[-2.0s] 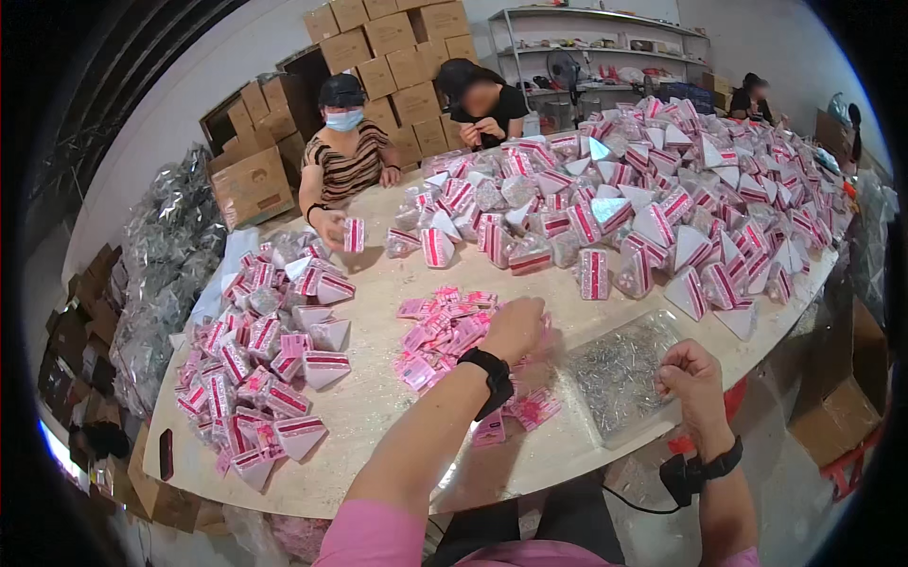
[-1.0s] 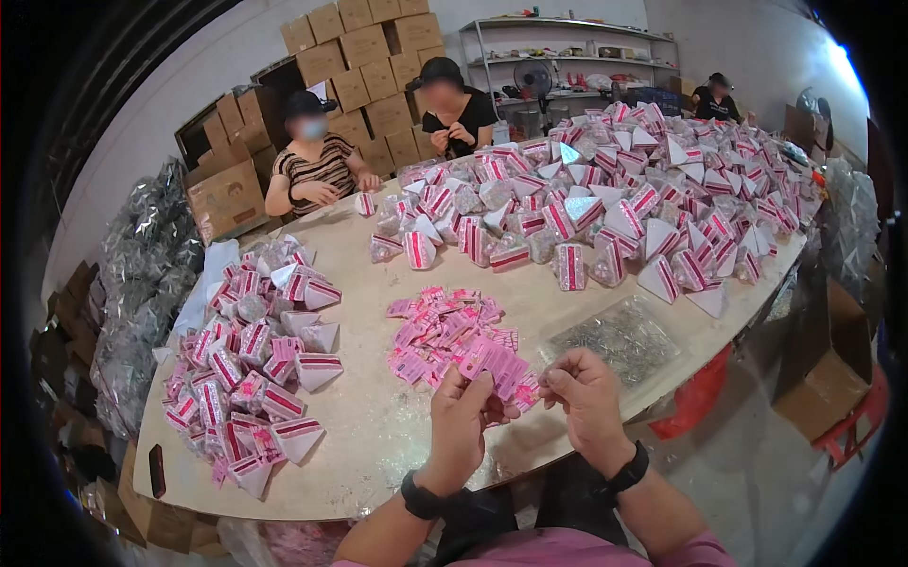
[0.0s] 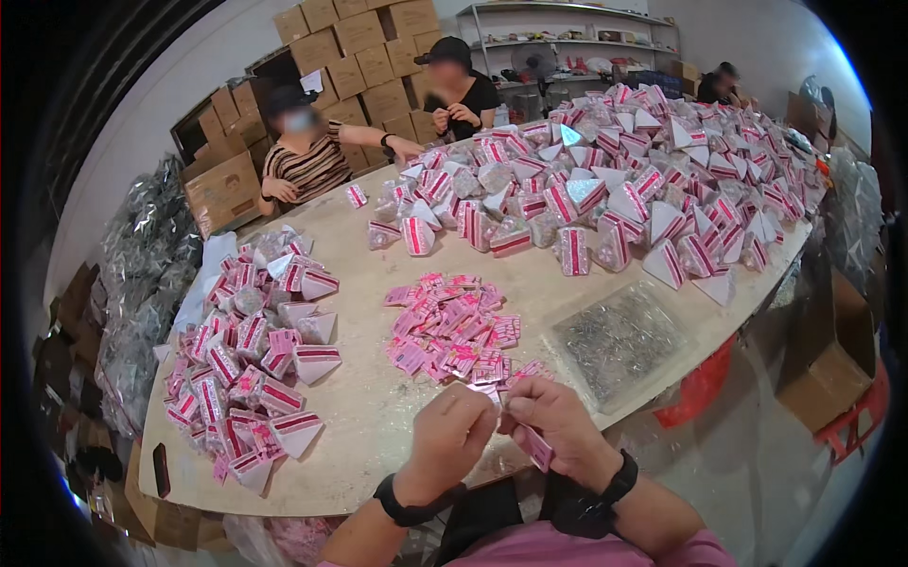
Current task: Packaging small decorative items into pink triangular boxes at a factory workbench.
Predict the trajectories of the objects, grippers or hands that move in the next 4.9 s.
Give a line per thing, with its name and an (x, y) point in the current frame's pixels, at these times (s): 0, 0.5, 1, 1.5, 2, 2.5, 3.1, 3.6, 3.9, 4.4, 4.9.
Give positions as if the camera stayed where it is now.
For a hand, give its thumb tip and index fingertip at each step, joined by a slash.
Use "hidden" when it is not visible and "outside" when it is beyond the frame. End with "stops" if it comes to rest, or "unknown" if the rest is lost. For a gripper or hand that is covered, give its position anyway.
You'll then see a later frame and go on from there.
pink paper tag: (536, 447) (544, 474) hidden hidden hidden hidden (707, 444) (677, 464) (668, 469) (654, 477) (635, 486)
pink cake-slice ornament: (573, 251) (573, 251) (573, 251) (573, 251) (573, 251) (582, 260) (498, 214) (410, 369) (427, 380) (421, 401) (428, 418)
left hand: (490, 407)/(489, 409) (492, 461)/(504, 422) (479, 437)/(476, 445) (493, 426)/(489, 438) (533, 251)/(526, 255) (589, 245)/(563, 232) (482, 209)/(475, 205) (409, 382)/(400, 342) (412, 399)/(407, 360) (426, 409)/(408, 370) (430, 440)/(416, 402)
right hand: (513, 400)/(510, 403) (506, 448)/(504, 454) (494, 453)/(498, 437) (518, 450)/(511, 435) (676, 391)/(666, 382) (708, 396)/(700, 393) (704, 403)/(692, 401) (664, 418)/(651, 417) (653, 422)/(640, 421) (646, 440)/(634, 435) (617, 450)/(606, 446)

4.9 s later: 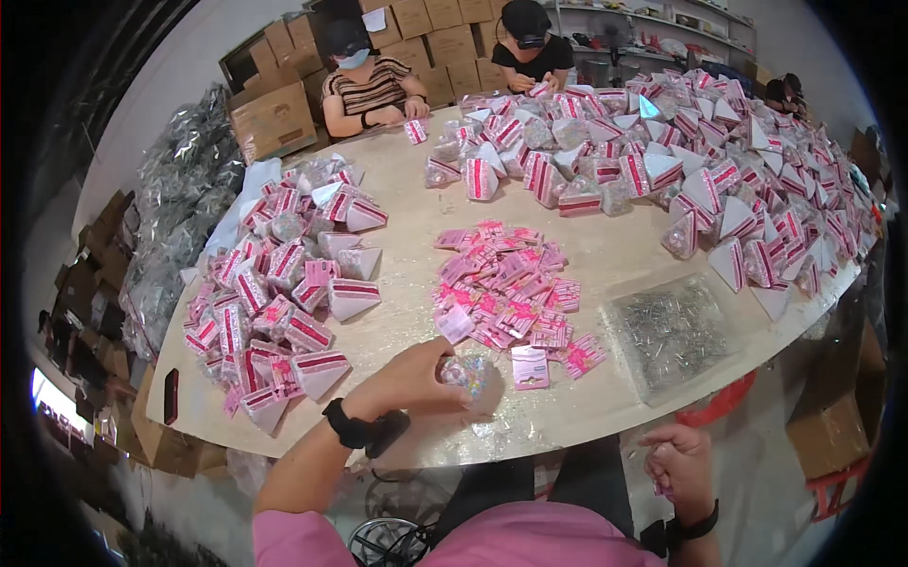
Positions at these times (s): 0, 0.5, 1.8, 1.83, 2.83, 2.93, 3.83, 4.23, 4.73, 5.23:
pink paper tag: (663, 490) hidden hidden hidden hidden hidden hidden (336, 282) (369, 319) (369, 319)
pink cake-slice ornament: (465, 377) (466, 388) (467, 396) (467, 397) (480, 396) (480, 396) (477, 404) (320, 277) (342, 305) hidden
left hand: (465, 402)/(455, 358) (484, 423)/(460, 346) (482, 424)/(452, 382) (481, 424)/(451, 382) (482, 415)/(470, 385) (488, 416)/(468, 385) (505, 427)/(463, 388) (272, 304)/(260, 285) (551, 440)/(565, 405) (566, 449)/(601, 411)
right hand: (655, 448)/(644, 442) (580, 444)/(567, 442) (521, 428)/(517, 425) (520, 428)/(517, 426) (523, 419)/(521, 419) (523, 420)/(518, 418) (513, 417)/(512, 401) (540, 446)/(535, 436) (653, 352)/(649, 340) (735, 408)/(734, 403)

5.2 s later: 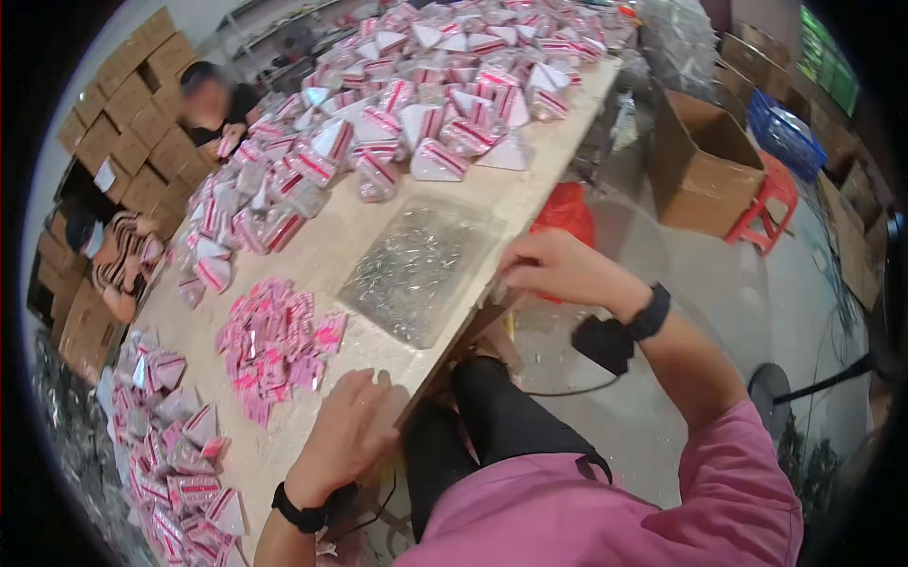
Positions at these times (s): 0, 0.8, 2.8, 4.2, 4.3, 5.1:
left hand: (391, 435)/(385, 386) (405, 334)/(403, 303) (488, 291)/(452, 262) (507, 410)/(498, 404) (509, 407)/(497, 400) (542, 377)/(529, 370)
right hand: (515, 281)/(513, 276) (581, 471)/(575, 466) (568, 281)/(566, 283) (556, 303)/(557, 309) (540, 304)/(537, 308) (553, 316)/(561, 320)

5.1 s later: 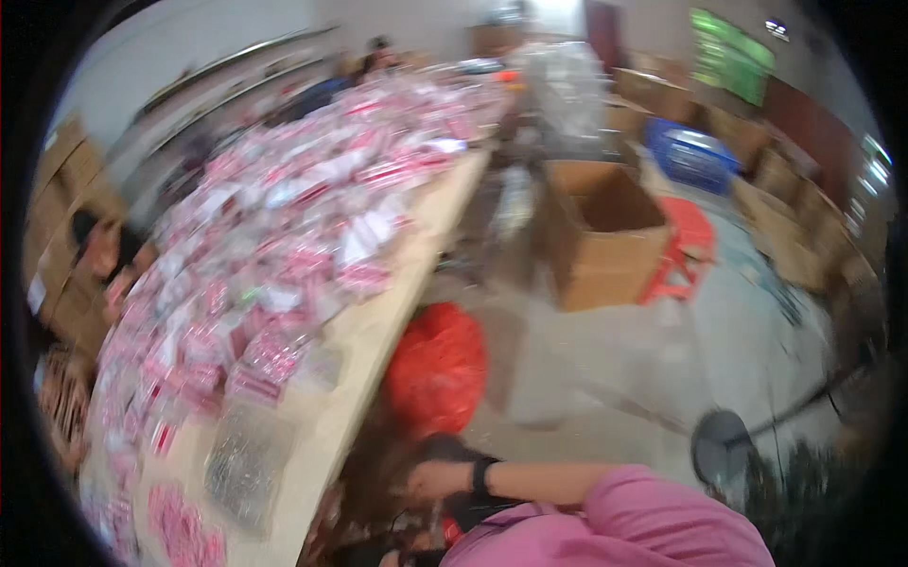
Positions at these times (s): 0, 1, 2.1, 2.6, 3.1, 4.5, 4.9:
small metal pin: hidden hidden hidden hidden (228, 435) (302, 520) (294, 537)
left hand: (410, 561)/(399, 553) outside/(390, 566) (282, 562)/(268, 556) (272, 556)/(263, 555) (273, 556)/(265, 556) (292, 523)/(306, 528) (297, 538)/(304, 542)
right hand: (414, 498)/(425, 498) (307, 437)/(307, 440) (221, 440)/(223, 438) (238, 433)/(239, 436) (233, 433)/(228, 433) (307, 516)/(293, 513) (303, 530)/(281, 535)

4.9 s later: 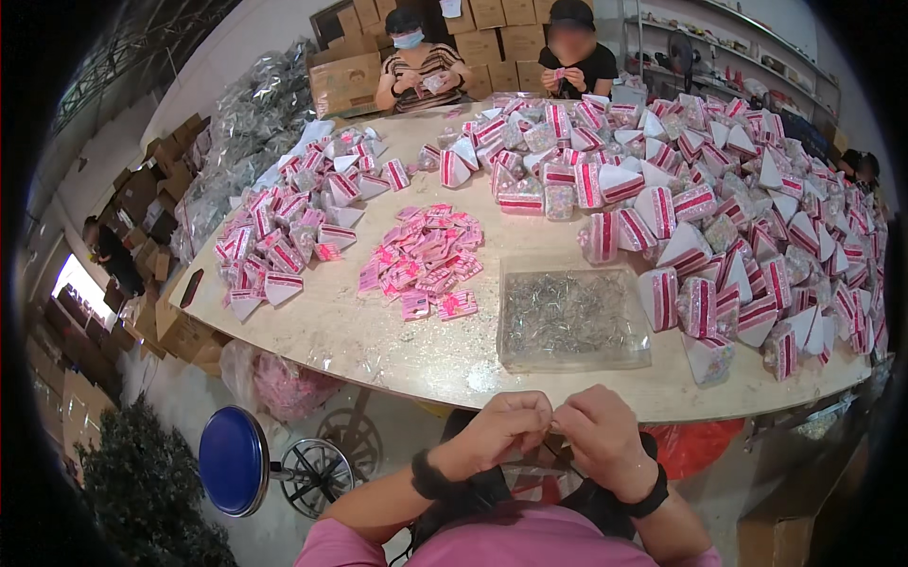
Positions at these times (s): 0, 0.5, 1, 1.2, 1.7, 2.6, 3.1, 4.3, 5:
pink paper tag: (457, 305) (457, 305) (464, 303) (463, 297) (445, 295) (424, 270) (419, 290) (474, 369) (618, 457)
small metal pin: (552, 418) (541, 426) (557, 427) (571, 423) (558, 406) (521, 368) (447, 318) (501, 335) (613, 427)
left hand: (547, 418)/(544, 426) (535, 420)/(529, 431) (460, 317)/(464, 283) (462, 307)/(461, 275) (426, 286)/(438, 275) (404, 265)/(421, 254) (395, 279)/(420, 264) (474, 390)/(466, 340) (605, 436)/(605, 434)
right hand: (566, 427)/(557, 412) (555, 441)/(544, 429) (569, 427)/(567, 422) (576, 425)/(576, 424) (562, 401)/(562, 397) (528, 368)/(530, 368) (453, 312)/(452, 308) (515, 341)/(517, 335) (621, 423)/(619, 423)

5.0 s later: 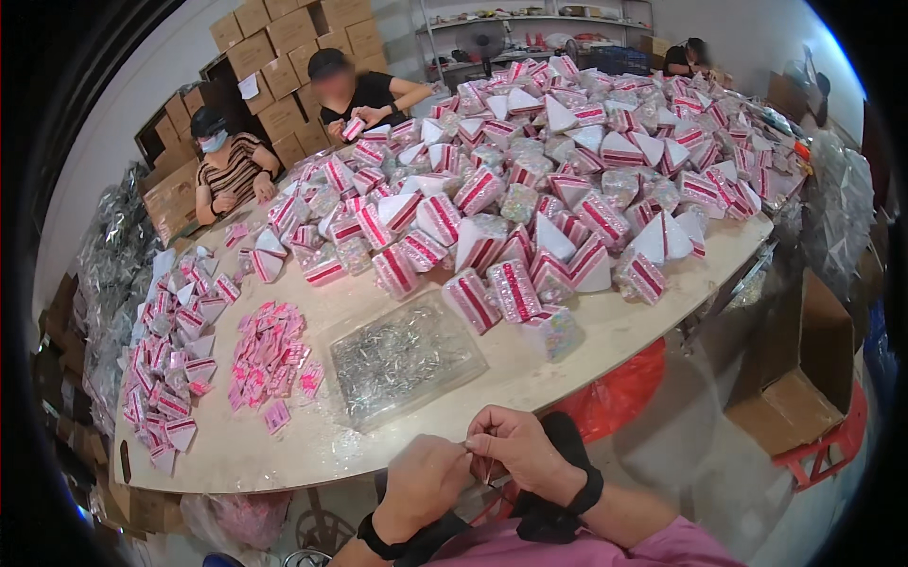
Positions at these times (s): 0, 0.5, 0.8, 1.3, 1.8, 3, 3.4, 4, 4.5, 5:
pink paper tag: (487, 469) (573, 463) (600, 455) (531, 472) hidden (624, 423) (631, 402) hidden hidden hidden
pink cake-slice ornament: (553, 333) (553, 333) (553, 333) (553, 333) (553, 333) (538, 399) (551, 424) (544, 414) stops
pink cake-slice ornament: (514, 291) (514, 291) (514, 291) (514, 291) (514, 291) (614, 330) (615, 321) stops
small metal pin: (465, 445) (515, 446) (545, 444) (546, 446) hidden hidden hidden (582, 428) (569, 440) (569, 443)
left hand: (463, 456)/(459, 455) (517, 448)/(523, 419) (541, 455)/(542, 437) (546, 443)/(541, 448) (545, 411)/(540, 391) (488, 383)/(512, 374) (509, 404)/(528, 393) (542, 436)/(532, 387) (552, 445)/(516, 388) (546, 449)/(514, 390)
right hand: (471, 439)/(471, 439) (524, 436)/(525, 444) (550, 441)/(550, 447) (550, 451)/(552, 439) (571, 449)/(571, 439) (621, 376)/(616, 373) (625, 347)/(617, 348) (593, 436)/(584, 427) (581, 449)/(575, 437) (582, 448)/(575, 439)

